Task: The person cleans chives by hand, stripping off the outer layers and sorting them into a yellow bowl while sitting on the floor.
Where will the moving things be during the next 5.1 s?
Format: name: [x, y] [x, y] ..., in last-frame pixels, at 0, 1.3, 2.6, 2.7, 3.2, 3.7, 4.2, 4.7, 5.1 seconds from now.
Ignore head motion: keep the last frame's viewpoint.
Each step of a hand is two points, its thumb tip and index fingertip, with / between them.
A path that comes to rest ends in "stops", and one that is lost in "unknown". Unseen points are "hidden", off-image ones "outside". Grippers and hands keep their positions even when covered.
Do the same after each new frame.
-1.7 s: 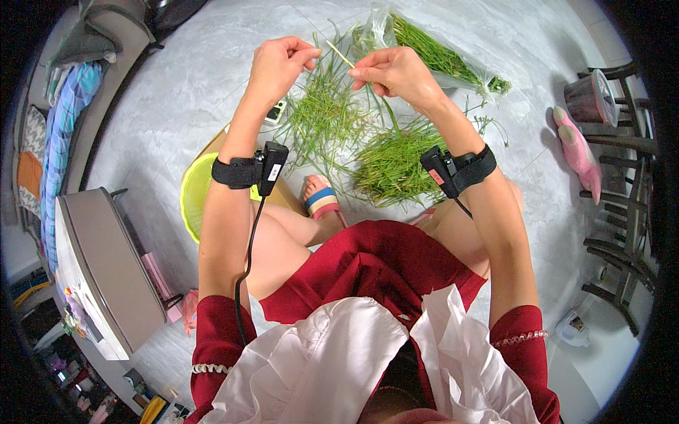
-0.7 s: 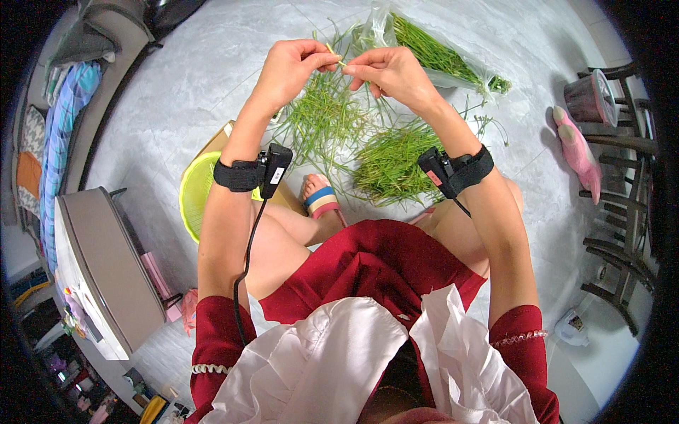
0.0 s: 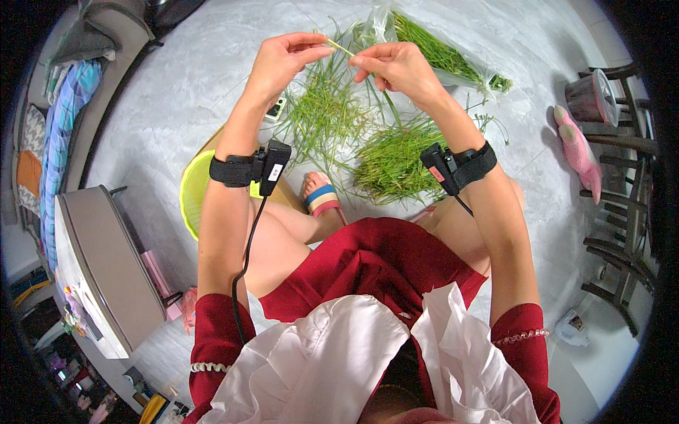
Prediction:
green chive stalk: [371, 74] [388, 70] [449, 66] [449, 64] [446, 60] [457, 72] [456, 68] [466, 71] [476, 85]
left hand: [329, 47]/[327, 46] [323, 65]/[319, 62] [327, 65]/[320, 64] [336, 66]/[330, 61] [391, 74]/[392, 70] [424, 105]/[434, 113] [421, 118]/[426, 116] [413, 114]/[415, 113] [376, 100]/[381, 100]
right hand: [359, 60]/[356, 65] [380, 49]/[370, 50] [467, 27]/[448, 23] [464, 24]/[445, 22] [472, 22]/[455, 18] [493, 28]/[484, 20] [498, 28]/[488, 23] [510, 34]/[499, 30] [510, 52]/[506, 48]

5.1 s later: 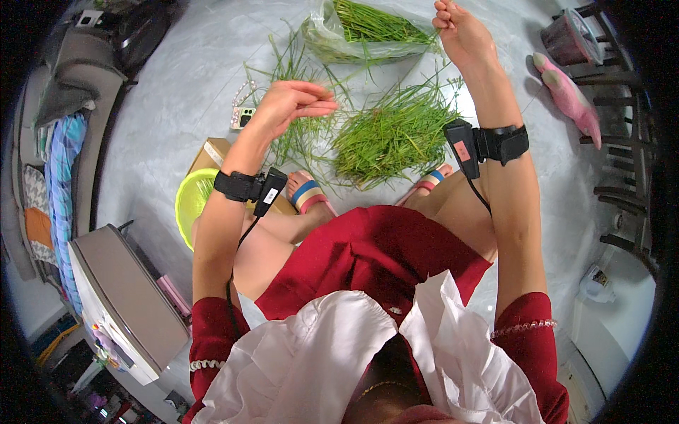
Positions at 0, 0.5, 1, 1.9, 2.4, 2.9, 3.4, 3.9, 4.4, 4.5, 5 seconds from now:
green chive stalk: [426, 48] [454, 76] [454, 91] [431, 89] [433, 96] [431, 89] [431, 93] [428, 92] [429, 93] [431, 93] [388, 88]
left hand: [321, 91]/[329, 90] [309, 86]/[309, 86] [333, 88]/[326, 89] [288, 107]/[285, 105] [309, 115]/[303, 116] [279, 100]/[280, 100] [319, 128]/[313, 126] [282, 119]/[281, 117] [327, 144]/[332, 143] [330, 141]/[332, 140] [311, 85]/[315, 87]
right hand: [452, 4]/[447, 1] [470, 35]/[453, 34] [472, 48]/[455, 52] [431, 46]/[417, 56] [442, 48]/[424, 58] [434, 43]/[417, 53] [433, 47]/[416, 58] [434, 47]/[415, 56] [427, 50]/[412, 62] [431, 47]/[415, 56] [359, 62]/[357, 61]

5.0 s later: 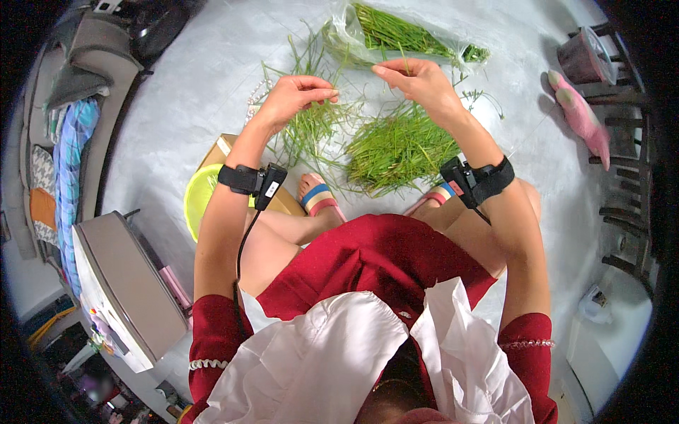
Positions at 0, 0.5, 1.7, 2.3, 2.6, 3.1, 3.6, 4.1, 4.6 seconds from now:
green chive stalk: [407, 99] [385, 83] [396, 70] [425, 65] [421, 61] [375, 99] [428, 86] [480, 117] [485, 114]
thin green chive blade: [337, 103] [354, 66] [369, 57] [393, 45] [394, 50] [364, 97] [422, 92] [476, 119] [481, 115]
left hand: [331, 90]/[335, 92] [340, 84]/[351, 85] [351, 88]/[367, 85] [352, 108]/[361, 106] [321, 104]/[325, 90] [347, 71]/[352, 66] [349, 84]/[351, 83] [360, 142]/[357, 143] [390, 147]/[392, 146]
right hand: [381, 71]/[379, 70] [365, 39]/[356, 42] [385, 24]/[373, 25] [438, 8]/[425, 5] [422, 9]/[409, 9] [351, 86]/[352, 94] [428, 40]/[408, 50] [488, 64]/[469, 63] [495, 65]/[482, 64]

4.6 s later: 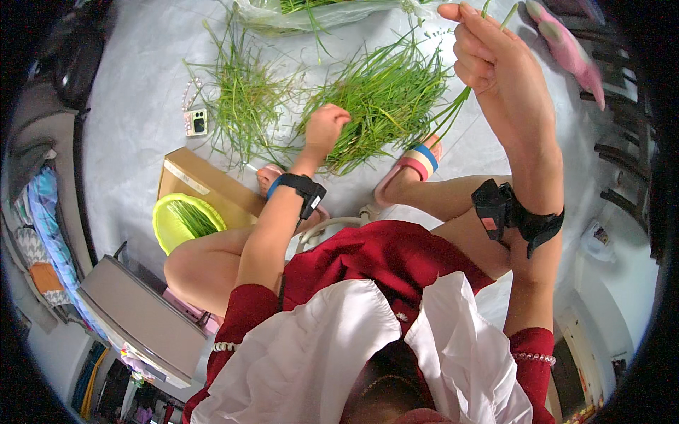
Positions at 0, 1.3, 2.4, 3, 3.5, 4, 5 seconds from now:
green chive stalk: [465, 95] [437, 98] [393, 98] [356, 95] [364, 97] [335, 90] [108, 263]
thin green chive blade: [458, 99] [431, 102] [391, 106] hidden hidden hidden [114, 269]
left hand: [348, 118]/[350, 116] [294, 116]/[292, 118] [316, 123]/[319, 120] [311, 120]/[312, 121] [309, 95]/[312, 95] [293, 68]/[318, 54] [64, 239]/[66, 223]
right hand: [476, 17]/[453, 16] [431, 12]/[405, 19] [366, 24]/[351, 38] [322, 35]/[315, 52] [314, 46]/[309, 63] [314, 72]/[310, 89] [286, 99]/[297, 116]

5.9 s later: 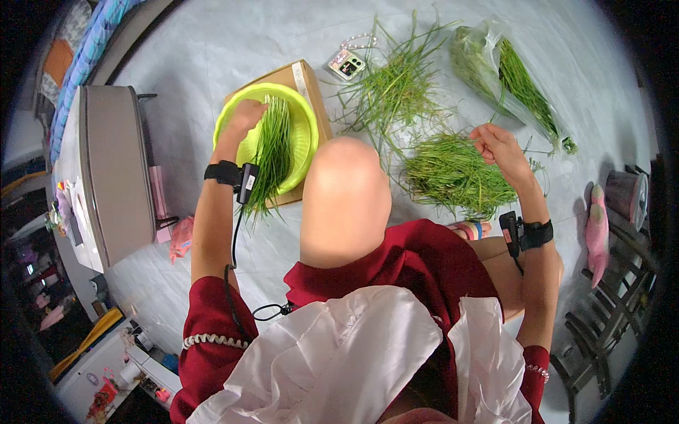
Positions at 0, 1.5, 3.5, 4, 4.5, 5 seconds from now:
bunch of green chives: hidden [438, 157] [519, 153] stops
left hand: [268, 102]/[267, 107] [426, 150]/[427, 147] [417, 60]/[415, 54] [507, 109]/[515, 98] [497, 71]/[491, 72] outside
right hand: [483, 126]/[475, 137] [532, 162]/[519, 168] [520, 137]/[505, 128] [508, 140]/[498, 124] [509, 140]/[500, 122] [510, 142]/[502, 129]

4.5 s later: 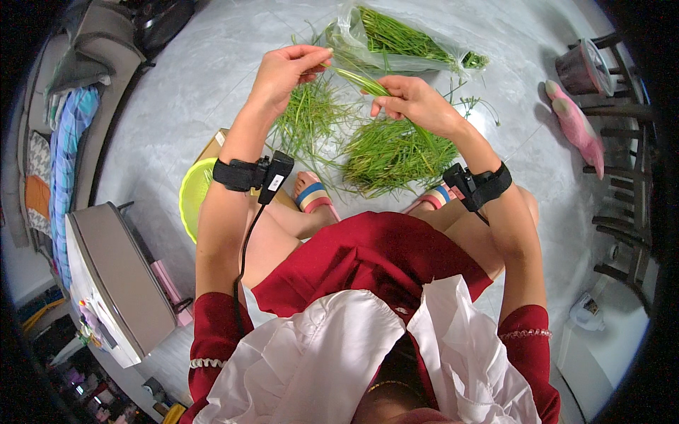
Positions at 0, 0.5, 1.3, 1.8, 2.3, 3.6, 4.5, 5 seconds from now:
bunch of green chives: [401, 109] [411, 107] [407, 80] [388, 88] [429, 72] [395, 83] [385, 81] [381, 80]
left hand: [328, 52]/[329, 56] [239, 44]/[241, 44] [322, 55]/[318, 56] [327, 50]/[331, 57] [279, 47]/[284, 51] [340, 59]/[343, 63] [331, 61]/[334, 54] [327, 54]/[332, 57]
right hand: [379, 100]/[368, 89] [388, 100]/[380, 93] [370, 68]/[375, 56] [347, 84]/[353, 76] [393, 68]/[399, 56] [355, 76]/[359, 74] [348, 68]/[348, 74] [346, 70]/[341, 76]

